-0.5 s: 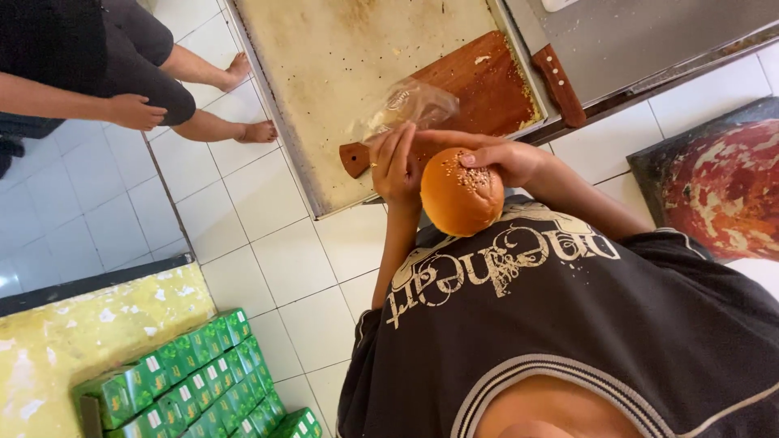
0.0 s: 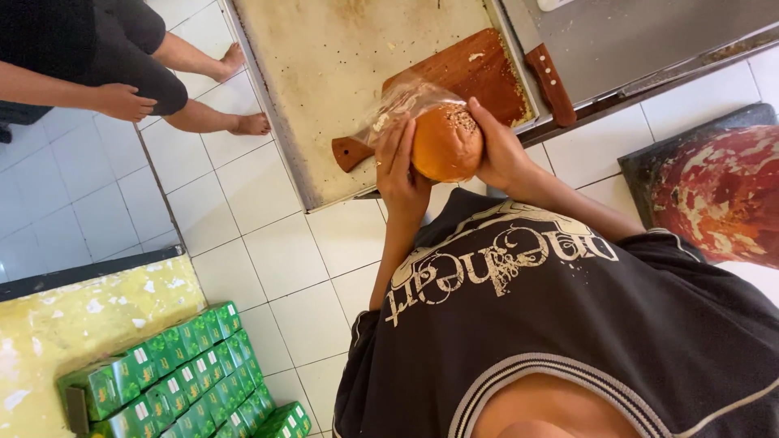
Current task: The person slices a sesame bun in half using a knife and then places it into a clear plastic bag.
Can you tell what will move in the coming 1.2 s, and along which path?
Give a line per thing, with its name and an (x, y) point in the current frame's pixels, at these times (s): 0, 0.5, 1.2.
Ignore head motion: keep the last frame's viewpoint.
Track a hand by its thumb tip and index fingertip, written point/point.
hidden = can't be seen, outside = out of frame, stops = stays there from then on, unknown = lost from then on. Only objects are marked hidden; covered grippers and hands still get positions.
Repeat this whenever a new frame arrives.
sesame bun: (447, 142) (435, 117) (418, 138)
clear plastic bag: (402, 107) (374, 128) (402, 139)
left hand: (417, 153)/(412, 121) (416, 161)/(412, 129) (435, 163)/(435, 123)
right hand: (474, 101)/(445, 110) (444, 141)/(457, 93) (435, 162)/(431, 154)

